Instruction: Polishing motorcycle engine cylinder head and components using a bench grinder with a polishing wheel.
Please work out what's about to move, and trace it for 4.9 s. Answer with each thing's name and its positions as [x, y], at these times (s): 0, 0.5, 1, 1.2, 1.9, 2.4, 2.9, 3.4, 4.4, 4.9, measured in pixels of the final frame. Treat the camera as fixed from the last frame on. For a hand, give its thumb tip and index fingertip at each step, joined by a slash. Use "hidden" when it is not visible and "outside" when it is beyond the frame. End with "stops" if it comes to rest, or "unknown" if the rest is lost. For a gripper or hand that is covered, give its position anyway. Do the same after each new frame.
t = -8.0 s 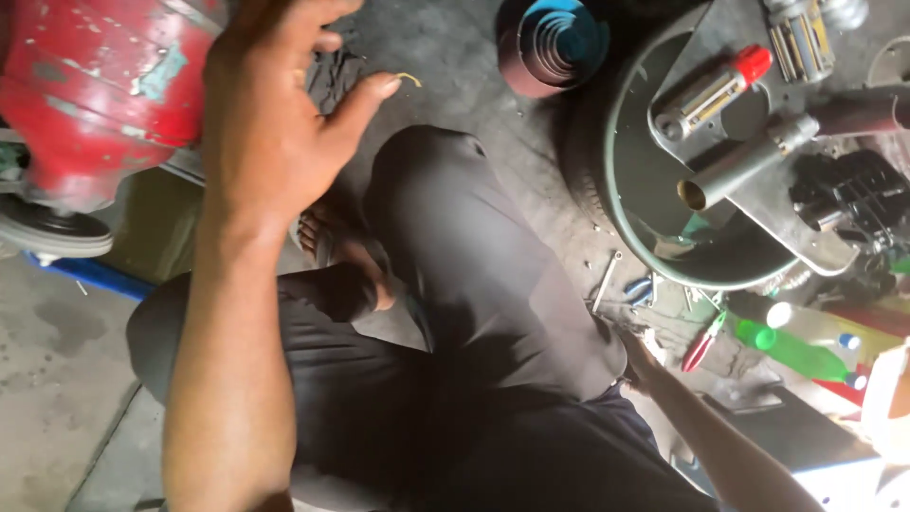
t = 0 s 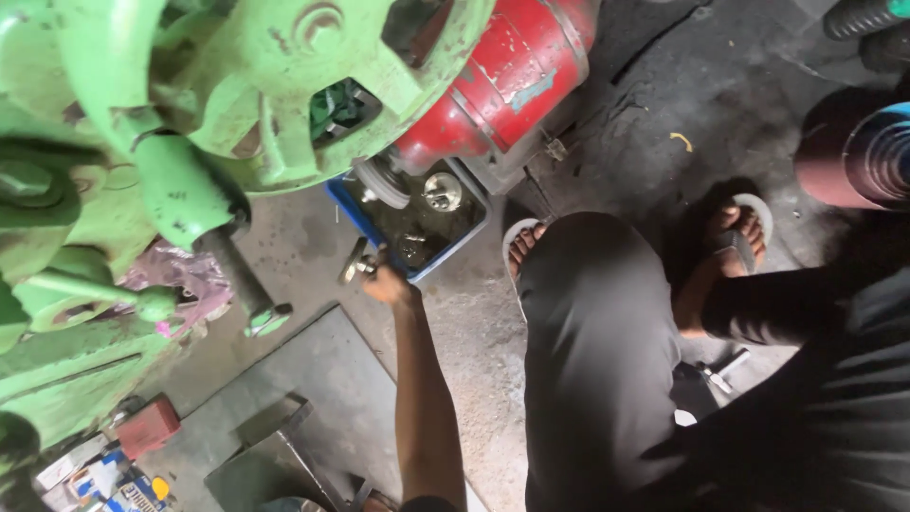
round steel crank disc with shaft: [357, 263] [385, 267] [582, 122] outside outside [699, 28] [712, 13] [701, 14] [700, 39] [688, 21]
left hand: [385, 248]/[380, 246] [402, 254]/[395, 249] [586, 107]/[584, 82] outside outside [708, 38]/[691, 40] [712, 32]/[701, 23] [706, 37]/[689, 36] [737, 20]/[714, 9] [723, 15]/[687, 36]

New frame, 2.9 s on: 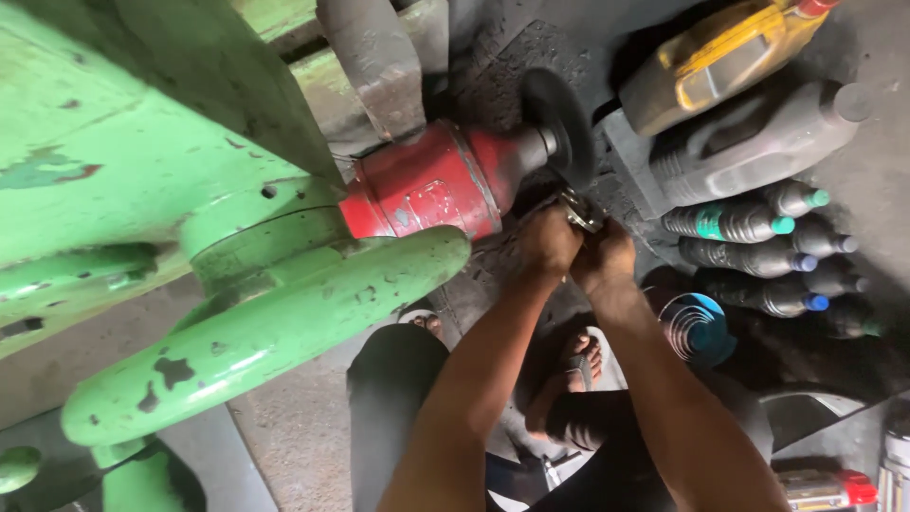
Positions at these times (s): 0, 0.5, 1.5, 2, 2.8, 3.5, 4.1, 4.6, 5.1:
round steel crank disc with shaft: [579, 212] [572, 205] [568, 230] [563, 209] [573, 203] [579, 215] [586, 206] [582, 203] [569, 207]
left hand: [577, 225]/[571, 214] [573, 225]/[563, 217] [592, 233]/[579, 215] [586, 213]/[562, 214] [592, 219]/[585, 198] [593, 219]/[578, 213] [589, 218]/[583, 206] [589, 213]/[585, 200] [591, 213]/[577, 189]
right hand: [605, 214]/[584, 200] [606, 212]/[584, 207] [615, 229]/[590, 218] [605, 213]/[588, 208] [614, 220]/[603, 213] [616, 214]/[605, 215] [620, 215]/[606, 210] [616, 216]/[604, 211] [611, 204]/[599, 204]

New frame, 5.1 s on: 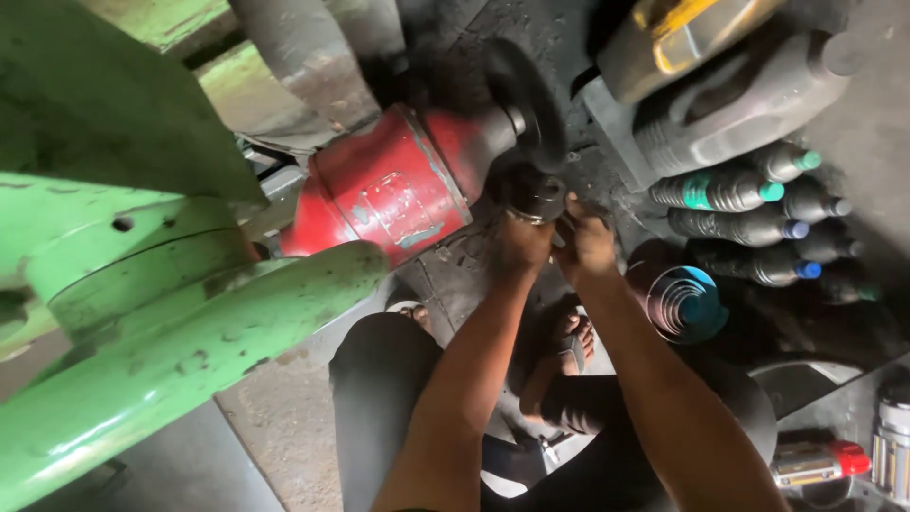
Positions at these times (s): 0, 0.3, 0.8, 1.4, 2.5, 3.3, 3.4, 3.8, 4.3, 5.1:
round steel crank disc with shaft: [532, 201] [536, 185] [535, 187] [547, 187] [530, 202] [569, 190] [571, 190] [561, 186] [533, 193] [542, 190]
left hand: [554, 205]/[538, 182] [549, 195]/[539, 186] [546, 200]/[539, 194] [556, 199]/[555, 194] [544, 209]/[538, 210] [577, 208]/[574, 202] [578, 207]/[574, 201] [575, 206]/[575, 204] [552, 202]/[546, 202] [551, 202]/[542, 201]
right hand: [574, 196]/[563, 196] [581, 194]/[567, 192] [600, 194]/[555, 195] [603, 196]/[564, 188] [563, 200]/[544, 196] [591, 203]/[585, 198] [592, 202]/[589, 198] [583, 204]/[580, 196] [564, 214]/[561, 206] [574, 202]/[558, 194]

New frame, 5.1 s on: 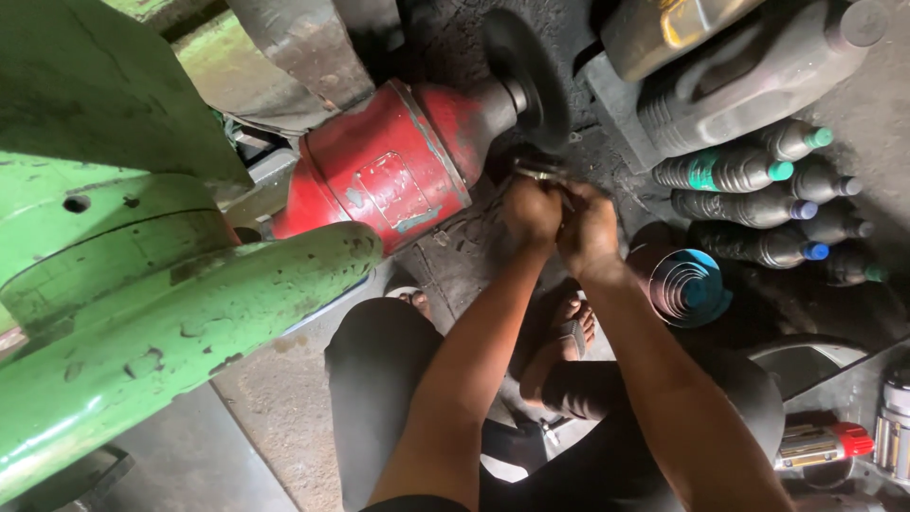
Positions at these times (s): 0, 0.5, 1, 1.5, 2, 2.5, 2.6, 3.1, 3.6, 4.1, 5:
round steel crank disc with shaft: [542, 174] [554, 164] [550, 175] [539, 219] [542, 214] [547, 205] [545, 205] [544, 211] [543, 209] [536, 212] [534, 211]
left hand: [552, 185]/[542, 185] [548, 178]/[546, 176] [550, 200]/[541, 189] [541, 241]/[525, 226] [546, 224]/[536, 221] [554, 214]/[543, 210] [554, 213]/[546, 211] [551, 224]/[540, 222] [547, 223]/[539, 226] [544, 225]/[537, 227] [544, 225]/[530, 230]
right hand: [575, 185]/[559, 177] [568, 188]/[557, 168] [577, 200]/[567, 191] [543, 251]/[564, 243] [538, 206]/[564, 205] [536, 221]/[560, 212] [532, 214]/[558, 206] [544, 238]/[560, 226] [541, 217]/[564, 206] [535, 230]/[560, 215] [530, 227]/[557, 210]

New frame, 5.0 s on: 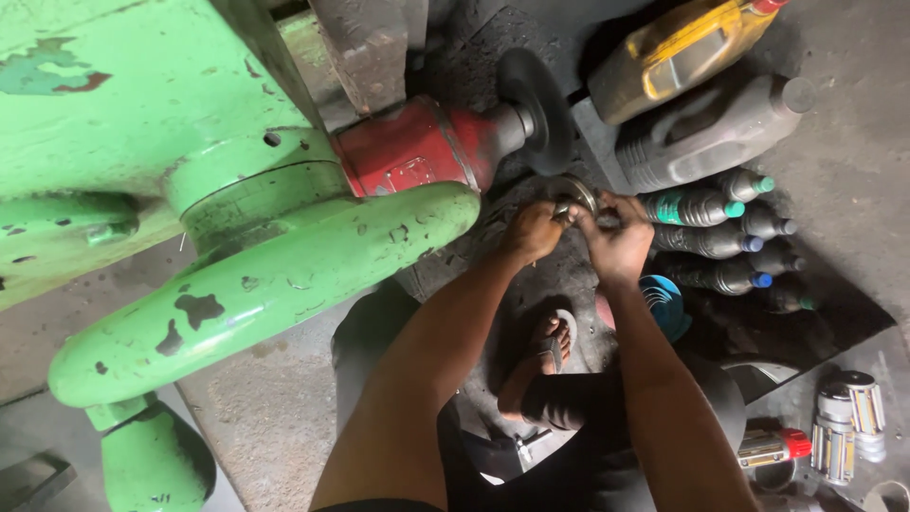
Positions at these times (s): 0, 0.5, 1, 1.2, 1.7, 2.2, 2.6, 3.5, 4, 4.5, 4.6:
round steel crank disc with shaft: [572, 201] [584, 196] [577, 202] [580, 199] [580, 198] [580, 202] [580, 194] stops
left hand: [574, 217]/[558, 223] [586, 211]/[572, 219] [581, 210]/[568, 214] [582, 211]/[569, 210] [575, 210]/[568, 208] [580, 215]/[567, 219] [581, 211]/[571, 215] [582, 207]/[575, 208] [586, 208]/[582, 214] [586, 214]/[576, 220] [585, 216]/[575, 221]
right hand: [576, 209]/[600, 197] [591, 196]/[605, 189] [588, 218]/[601, 211] [592, 207]/[603, 200] [582, 203]/[603, 189] [592, 218]/[603, 218] [589, 194]/[605, 192] [600, 202]/[613, 190] stops

